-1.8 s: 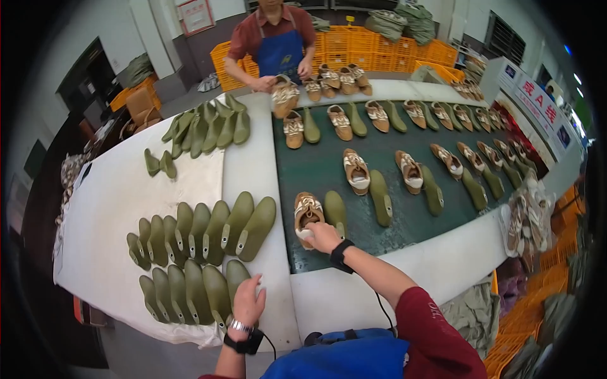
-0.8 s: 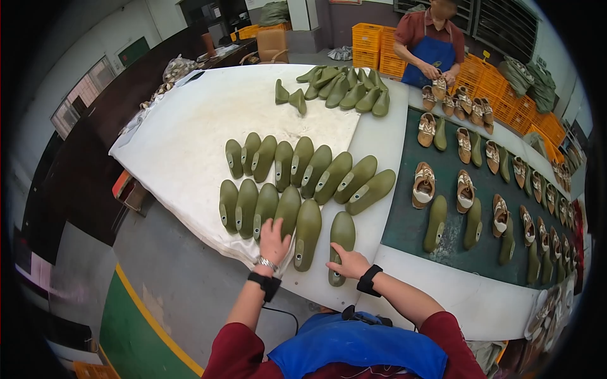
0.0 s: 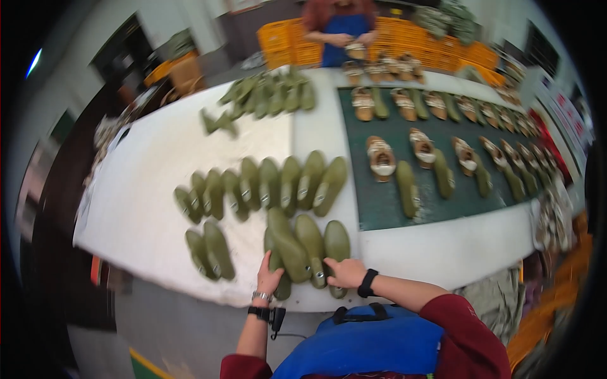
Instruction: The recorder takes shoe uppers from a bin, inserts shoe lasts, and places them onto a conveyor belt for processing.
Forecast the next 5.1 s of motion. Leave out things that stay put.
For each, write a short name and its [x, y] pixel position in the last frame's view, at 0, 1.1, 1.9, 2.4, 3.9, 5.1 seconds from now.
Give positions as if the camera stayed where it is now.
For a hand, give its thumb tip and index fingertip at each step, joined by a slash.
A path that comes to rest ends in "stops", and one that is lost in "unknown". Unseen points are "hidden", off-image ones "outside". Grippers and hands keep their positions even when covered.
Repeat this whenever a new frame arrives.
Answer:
green shoe last: [311, 248] hidden hidden hidden hidden [328, 251]
green shoe last: [287, 244] hidden hidden hidden hidden [308, 252]
green shoe last: [275, 262] hidden hidden hidden hidden [297, 270]
left hand: [279, 272]/[268, 255] [496, 321]/[505, 318] unknown

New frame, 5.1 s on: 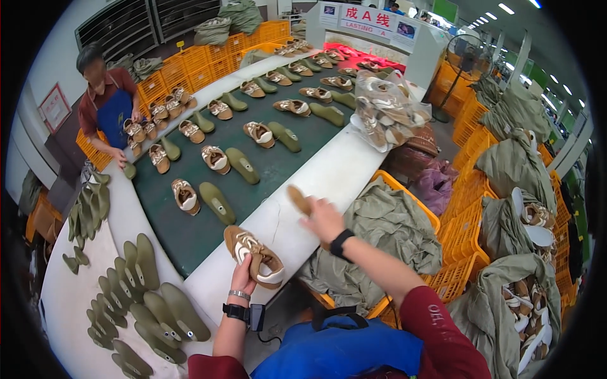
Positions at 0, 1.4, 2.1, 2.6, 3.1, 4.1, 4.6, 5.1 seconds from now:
brown and white shoe upper: hidden hidden hidden hidden hidden [523, 323] [521, 299] [509, 304]
brown and white shoe upper: hidden [513, 299] [447, 324] [439, 263] [445, 240] [429, 245] hidden hidden
left hand: [250, 254]/[252, 249] [420, 266]/[421, 260] [452, 313]/[479, 302] [448, 283]/[448, 258] [445, 273]/[441, 248] [434, 270]/[434, 240] [513, 298]/[517, 288] [512, 305]/[509, 294]
right hand: [303, 223]/[312, 202] [515, 278]/[512, 280] [500, 344]/[495, 345] [539, 351]/[540, 349] unknown

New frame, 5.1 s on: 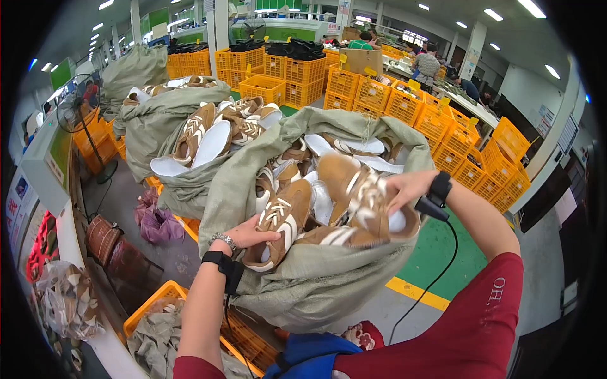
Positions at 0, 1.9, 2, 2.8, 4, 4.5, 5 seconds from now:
brown and white shoe upper: [365, 195] outside outside hidden hidden hidden hidden
brown and white shoe upper: [280, 225] outside outside outside stops
right hand: [388, 214]/[380, 203] outside outside unknown

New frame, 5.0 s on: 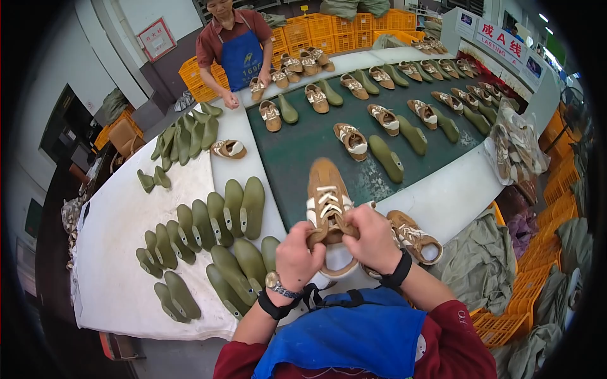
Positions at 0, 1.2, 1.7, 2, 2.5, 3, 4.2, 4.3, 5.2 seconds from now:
green shoe last: [271, 254] [271, 254] [271, 254] [271, 254] [271, 254] [271, 254] [274, 257] [274, 255] [347, 172]
green shoe last: [251, 263] [251, 263] [251, 263] [251, 263] [251, 263] [251, 263] [254, 264] [254, 262] [271, 208]
brown and white shoe upper: [329, 216] [331, 224] [333, 223] [325, 226] [298, 194] [297, 167] [308, 165] stops
left hand: [318, 240]/[311, 226] [309, 243]/[316, 230] [314, 252]/[322, 247] [311, 228]/[312, 219] [295, 212]/[294, 197] [272, 287]/[257, 272] [265, 276]/[249, 273] [266, 271]/[255, 267] [267, 215]/[274, 215]
right hand: [351, 229]/[348, 214] [343, 242]/[337, 239] [355, 227]/[353, 207] [339, 233]/[333, 214] [317, 237]/[319, 224] [312, 185]/[310, 178] [287, 291]/[292, 257] [282, 287]/[293, 255] [344, 178]/[347, 170]

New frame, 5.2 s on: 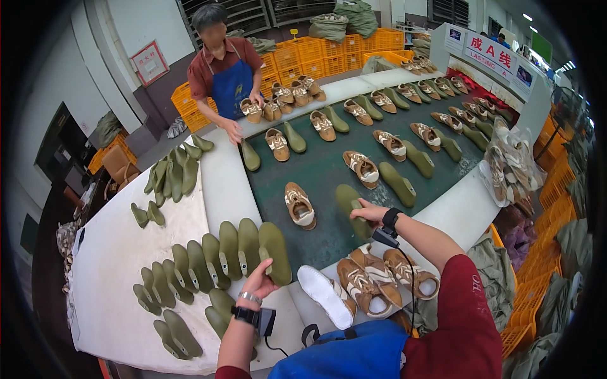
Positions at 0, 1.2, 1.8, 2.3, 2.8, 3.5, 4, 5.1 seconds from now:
green shoe last: [353, 210] [374, 204] stops
green shoe last: [274, 252] [289, 230] hidden hidden [306, 246] [325, 256] stops
brown and white shoe upper: [326, 296] [326, 296] [326, 296] [326, 296] [326, 296] [323, 301] [237, 220] [268, 221]
brown and white shoe upper: [377, 275] [377, 275] [377, 275] [377, 275] [387, 267] [387, 273] [384, 268] [388, 279]
brown and white shoe upper: [412, 273] [412, 273] [426, 274] [429, 278] [424, 273] stops
left hand: [270, 260]/[277, 257] [297, 263]/[290, 235] [298, 245]/[310, 229] [301, 251]/[301, 238] [294, 261]/[298, 244] [329, 292]/[318, 284] [213, 223]/[234, 220] [348, 281]/[367, 259]
right hand: [350, 217]/[350, 206] [382, 222]/[380, 206] [443, 306]/[443, 298] [428, 305]/[428, 297] [400, 307]/[398, 299] [342, 320]/[334, 302] [398, 294]/[396, 282] [413, 286]/[400, 287]

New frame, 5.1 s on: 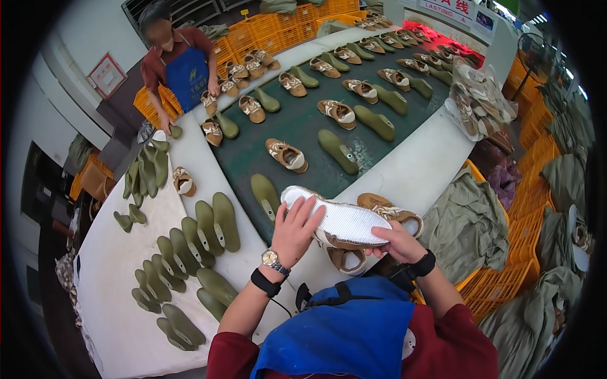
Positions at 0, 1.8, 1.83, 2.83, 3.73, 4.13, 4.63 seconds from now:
brown and white shoe upper: [337, 219] [215, 152] stops
brown and white shoe upper: [345, 256] [306, 218] [306, 219] [280, 254] stops
brown and white shoe upper: [391, 213] [391, 213] [391, 213] [376, 199] [322, 236] [331, 243] [318, 247]
left hand: [310, 233]/[321, 207] [300, 234]/[290, 214] [299, 233]/[290, 214] [284, 256]/[276, 235] [323, 241]/[312, 224] [322, 245]/[317, 242] [317, 247]/[312, 238]
right hand: [374, 227]/[363, 231] [329, 233]/[326, 212] [328, 232]/[326, 212] [378, 220]/[375, 216] [332, 231]/[329, 224] [335, 241]/[333, 236] [330, 247]/[325, 245]

